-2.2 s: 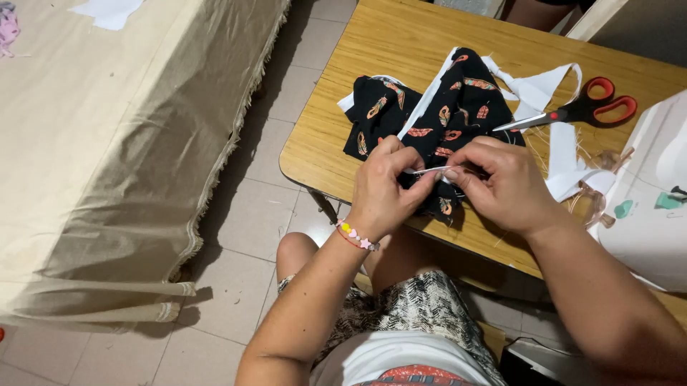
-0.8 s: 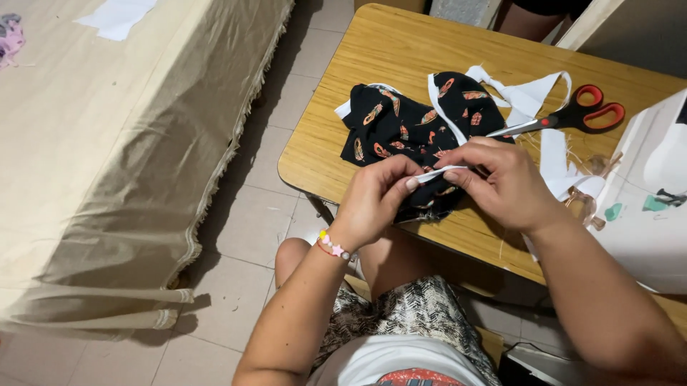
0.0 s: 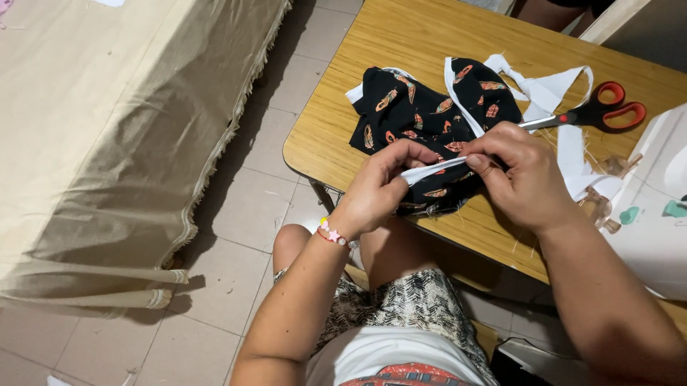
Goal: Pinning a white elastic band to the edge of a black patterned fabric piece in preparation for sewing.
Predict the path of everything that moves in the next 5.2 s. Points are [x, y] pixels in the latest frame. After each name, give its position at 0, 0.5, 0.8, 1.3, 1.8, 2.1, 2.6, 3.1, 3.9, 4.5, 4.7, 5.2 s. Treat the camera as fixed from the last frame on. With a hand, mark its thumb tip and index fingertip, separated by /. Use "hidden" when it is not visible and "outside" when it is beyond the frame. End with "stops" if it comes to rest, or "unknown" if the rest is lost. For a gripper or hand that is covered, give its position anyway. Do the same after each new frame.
small metal thread snips: hidden hidden hidden [529, 174] [550, 178] [553, 184] [552, 183] [572, 179] [554, 184] [549, 185] [549, 186] [554, 188]
left hand: [400, 181]/[434, 162] [434, 179]/[433, 169] [440, 175]/[451, 173] [440, 178]/[446, 176] [430, 173]/[436, 169] stops
right hand: [469, 154]/[465, 153] [471, 152]/[468, 152] [466, 146]/[462, 143] [449, 167]/[446, 159] [445, 169]/[438, 157] [446, 168]/[445, 166] [446, 168]/[447, 166] [465, 159]/[469, 153] [448, 170]/[450, 168] stops

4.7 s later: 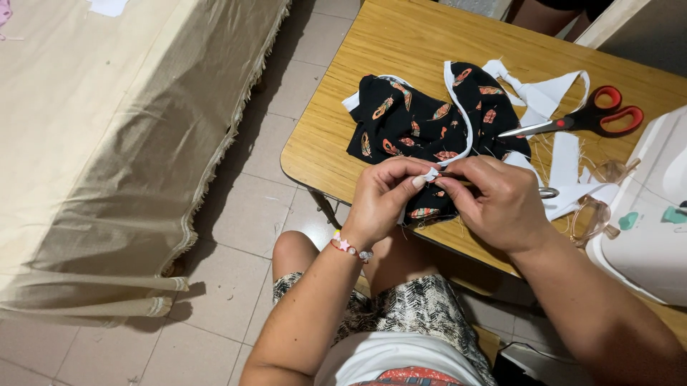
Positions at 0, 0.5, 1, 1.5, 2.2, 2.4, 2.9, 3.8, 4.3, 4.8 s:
right hand: [440, 177]/[446, 173] [442, 177]/[447, 175] [440, 178]/[446, 174] [475, 153]/[481, 151] [441, 180]/[447, 177] [443, 179]/[450, 177] [441, 178]/[448, 175] [439, 181]/[446, 179] [473, 157]/[483, 151] [443, 179]/[449, 179]

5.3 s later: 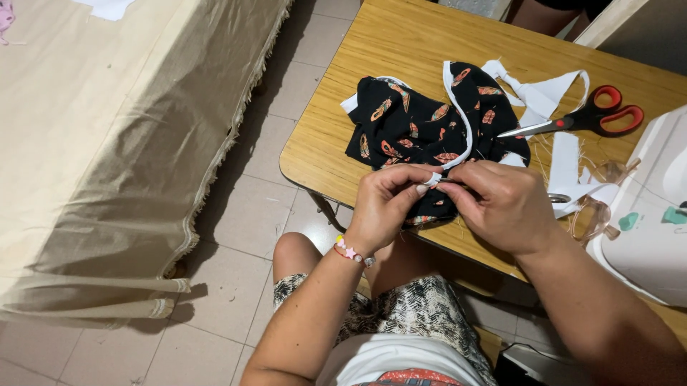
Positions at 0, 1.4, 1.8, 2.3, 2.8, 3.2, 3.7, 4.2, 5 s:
left hand: [432, 187]/[440, 181] [429, 186]/[439, 180] [430, 186]/[439, 181] [431, 188]/[441, 183] [435, 190]/[440, 186] [437, 189]/[440, 183] [434, 187]/[439, 185] [431, 182]/[433, 184] [441, 176]/[443, 176]
right hand: [445, 181]/[448, 182] [445, 181]/[447, 180] [443, 182]/[446, 181] [438, 183]/[443, 181] [482, 156]/[486, 157] [436, 186]/[434, 172] [439, 207]/[441, 215] [494, 145]/[496, 146] [467, 165]/[463, 160]

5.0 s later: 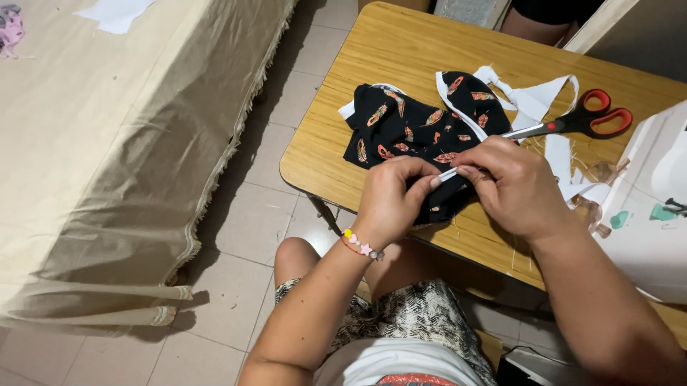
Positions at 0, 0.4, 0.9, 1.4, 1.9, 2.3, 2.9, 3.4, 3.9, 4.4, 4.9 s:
small metal thread snips: hidden [541, 190] [544, 192] [548, 194] [545, 197] [540, 196] [550, 196] [550, 199] [545, 199] [543, 198] [553, 200]
right hand: [461, 168]/[457, 164] [451, 172]/[440, 170] [462, 175]/[447, 142] [445, 175]/[440, 171] [444, 177]/[441, 173] [443, 176]/[440, 171] [447, 176]/[446, 176] [446, 178]/[443, 177] [445, 177]/[444, 173] [440, 180]/[439, 179] [448, 181]/[450, 180]

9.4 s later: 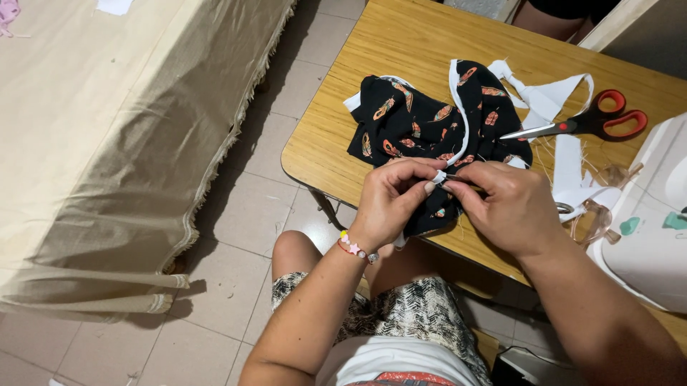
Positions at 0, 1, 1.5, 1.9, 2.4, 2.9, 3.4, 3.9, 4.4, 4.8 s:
small metal thread snips: [561, 207] [559, 206] [563, 202] [565, 199] [569, 195] [562, 175] [566, 182] [548, 184] [530, 186] [516, 187]
right hand: [451, 180]/[457, 183] [448, 180]/[454, 182] [443, 192]/[459, 159] [448, 171]/[463, 174] [472, 150]/[489, 146] [459, 167]/[459, 168] [466, 162]/[459, 158] [486, 158]/[464, 123] [447, 183]/[433, 159] [451, 194]/[430, 139]

